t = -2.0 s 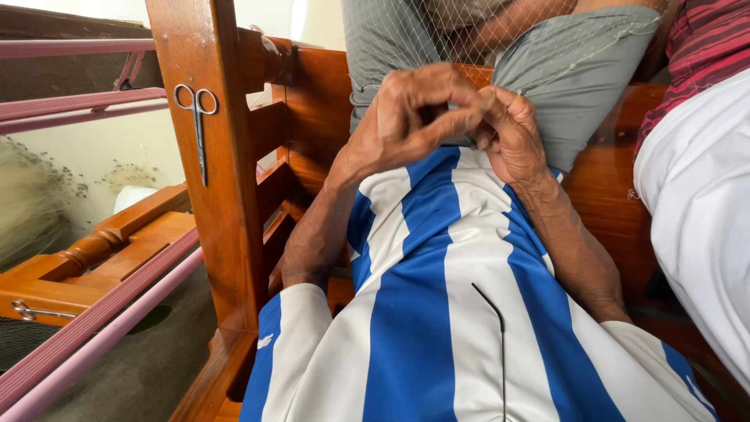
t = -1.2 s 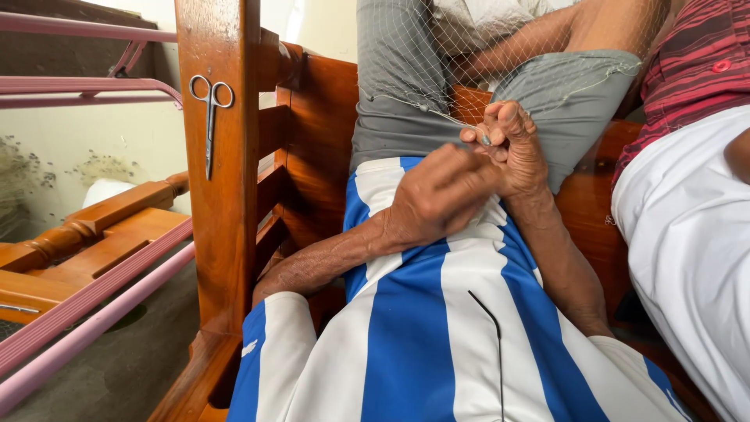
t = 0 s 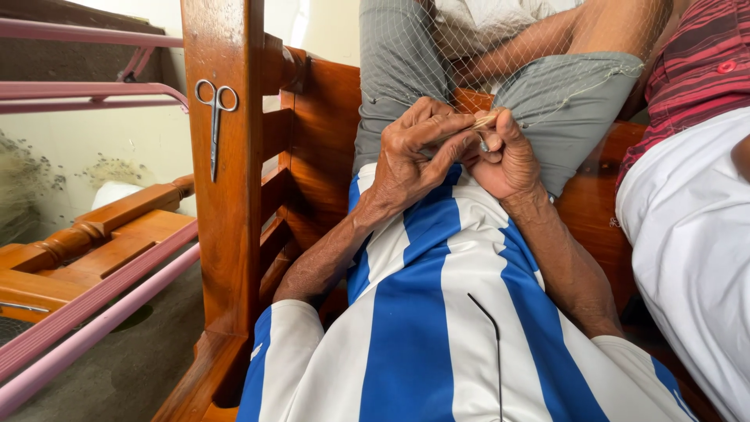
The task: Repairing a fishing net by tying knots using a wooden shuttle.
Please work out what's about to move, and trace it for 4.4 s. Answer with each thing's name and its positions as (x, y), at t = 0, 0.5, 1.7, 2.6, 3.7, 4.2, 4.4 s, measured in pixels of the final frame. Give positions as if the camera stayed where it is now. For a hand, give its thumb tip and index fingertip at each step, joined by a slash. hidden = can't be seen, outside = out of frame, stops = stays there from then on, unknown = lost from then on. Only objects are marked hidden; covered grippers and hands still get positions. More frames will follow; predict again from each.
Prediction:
wooden netting shuttle: (483, 118) (490, 113) (516, 171) (470, 142) (519, 92) (614, 78) (576, 65)
fine mesh fishing net: (486, 64) (499, 62) (498, 81) (484, 77) (522, 73) (447, 49) (543, 83)
left hand: (470, 133)/(476, 115) (482, 118)/(487, 107) (498, 181)/(510, 172) (459, 151)/(461, 152) (511, 97)/(507, 106) (595, 90)/(593, 96) (555, 78)/(560, 85)
right hand: (506, 114)/(493, 122) (497, 112)/(487, 123) (506, 111)/(494, 122) (488, 116)/(484, 126) (494, 121)/(496, 138) (491, 132)/(506, 145) (474, 141)/(484, 138)

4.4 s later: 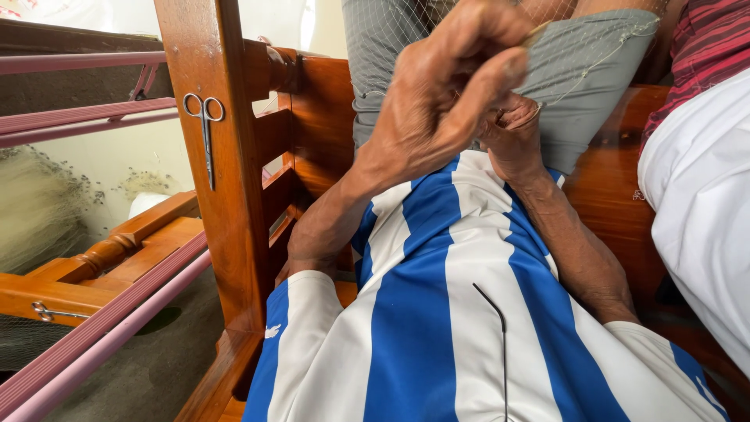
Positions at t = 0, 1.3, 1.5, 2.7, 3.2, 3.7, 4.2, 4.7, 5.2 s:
wooden netting shuttle: (534, 34) (478, 101) (480, 97) (464, 127) (463, 124) (460, 82) (461, 113) (492, 110) (569, 60)
fine mesh fishing net: (539, 53) (485, 50) (488, 49) (482, 51) (479, 49) (481, 48) (481, 48) (487, 48) (430, 45)
left hand: (512, 51)/(522, 59) (461, 101)/(472, 98) (466, 102)/(470, 96) (459, 137)/(462, 122) (455, 118)/(460, 112) (449, 95)/(460, 88) (460, 98)/(465, 102) (484, 104)/(503, 91) (556, 64)/(546, 80)
right hand: (469, 123)/(481, 118) (500, 87)/(477, 91) (495, 87)/(472, 93) (496, 91)/(478, 106) (482, 106)/(473, 100) (484, 102)/(486, 109) (480, 109)/(480, 116) (478, 102)/(496, 123) (497, 102)/(517, 123)

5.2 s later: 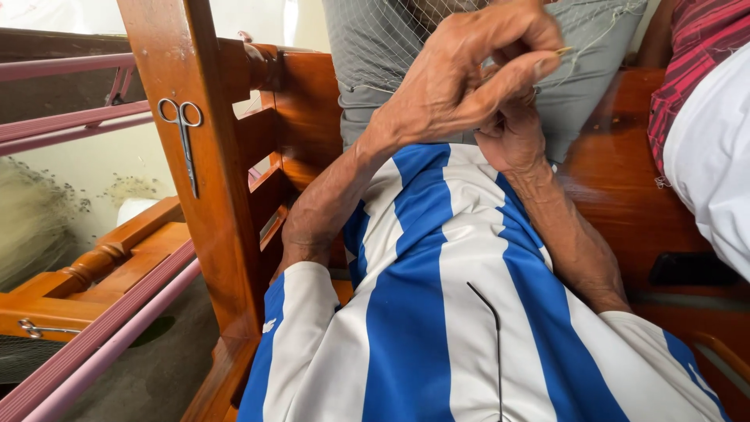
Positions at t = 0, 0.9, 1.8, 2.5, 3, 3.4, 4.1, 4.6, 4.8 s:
wooden netting shuttle: (562, 50) hidden (462, 146) (433, 64) (452, 77) (460, 82) (493, 103) (426, 124) (399, 133)
fine mesh fishing net: (416, 35) (399, 24) (470, 39) (476, 38) (477, 36) (477, 32) (474, 31) stops
left hand: (549, 55)/(538, 72) (534, 62)/(531, 65) (416, 158)/(449, 127) (433, 72)/(447, 67) (433, 77)/(457, 72) (432, 76)/(455, 77) (490, 112)/(489, 81) (426, 154)/(425, 143) (415, 148)/(415, 136)
right hand: (488, 92)/(508, 113) (459, 107)/(475, 103) (488, 75)/(491, 80) (497, 82)/(490, 90) (493, 80)/(488, 92) (488, 80)/(485, 93) (480, 86)/(486, 98) (483, 74)/(467, 85) (489, 65)/(480, 75)

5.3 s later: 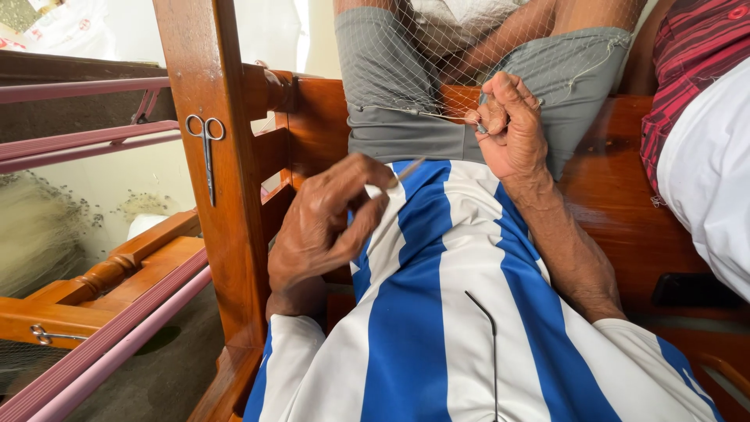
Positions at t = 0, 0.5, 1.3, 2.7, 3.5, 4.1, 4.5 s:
wooden netting shuttle: (404, 173) (410, 171) (441, 114) (571, 227) (415, 119) (444, 117) (441, 124)
left hand: (382, 193)/(392, 193) (417, 175)/(435, 172) (427, 124)/(437, 110) (581, 235)/(586, 237) (398, 143)/(390, 134) (439, 131)/(443, 121) (431, 132)/(436, 126)
right hand: (499, 78)/(492, 92) (495, 80)/(490, 95) (483, 103)/(472, 105) (472, 122)/(458, 117) (505, 85)/(486, 91) (499, 85)/(474, 101) (493, 97)/(473, 118)

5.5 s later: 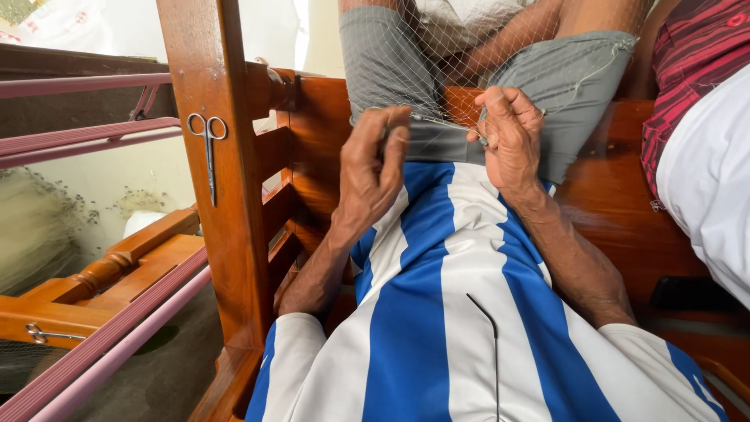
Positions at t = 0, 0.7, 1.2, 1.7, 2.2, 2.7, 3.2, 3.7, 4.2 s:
wooden netting shuttle: (388, 120) hidden hidden hidden (449, 130) (450, 121) (463, 75) (438, 132) (418, 179)
fine mesh fishing net: (475, 64) (479, 65) (477, 66) (493, 55) (465, 68) (464, 66) (480, 43) (454, 66) (458, 67)
left hand: (403, 133)/(410, 116) (434, 174)/(443, 169) (428, 156)/(433, 151) (479, 105)/(482, 101) (436, 141)/(444, 139) (446, 134)/(448, 126) (460, 89)/(459, 94) (363, 74)/(377, 73) (437, 175)/(447, 171)
right hand: (490, 94)/(478, 100) (489, 97)/(477, 112) (483, 99)/(474, 114) (486, 103)/(485, 122) (481, 100)/(475, 116) (473, 104)/(464, 121) (471, 80)/(473, 104) (484, 94)/(470, 115) (480, 109)/(475, 123)

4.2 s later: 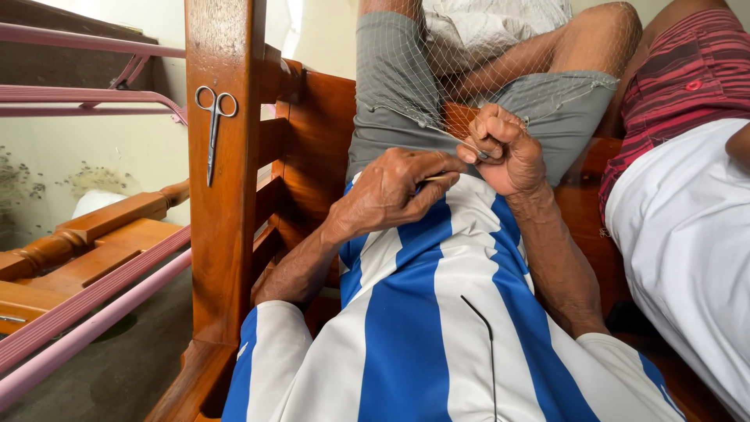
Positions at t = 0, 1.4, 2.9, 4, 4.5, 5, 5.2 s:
wooden netting shuttle: (436, 177) hidden (439, 152) (579, 116) (558, 118) (510, 133) (535, 135)
fine mesh fishing net: (475, 80) (491, 75) (479, 81) (485, 77) (494, 77) (510, 75) (508, 74)
small steel scissors: (214, 125) (214, 125) (214, 125) hidden (441, 94) (483, 90) (488, 95)
left hand: (456, 175)/(465, 173) (459, 98)/(467, 101) (453, 153)/(450, 148) (250, 109)/(239, 87) (432, 72)/(439, 55) (480, 59)/(487, 52) (476, 73)/(503, 68)
right hand: (491, 121)/(483, 134) (511, 109)/(486, 109) (501, 132)/(486, 140) (548, 114)/(521, 123) (514, 128)/(489, 121) (464, 146)/(465, 155) (487, 143)/(492, 157)

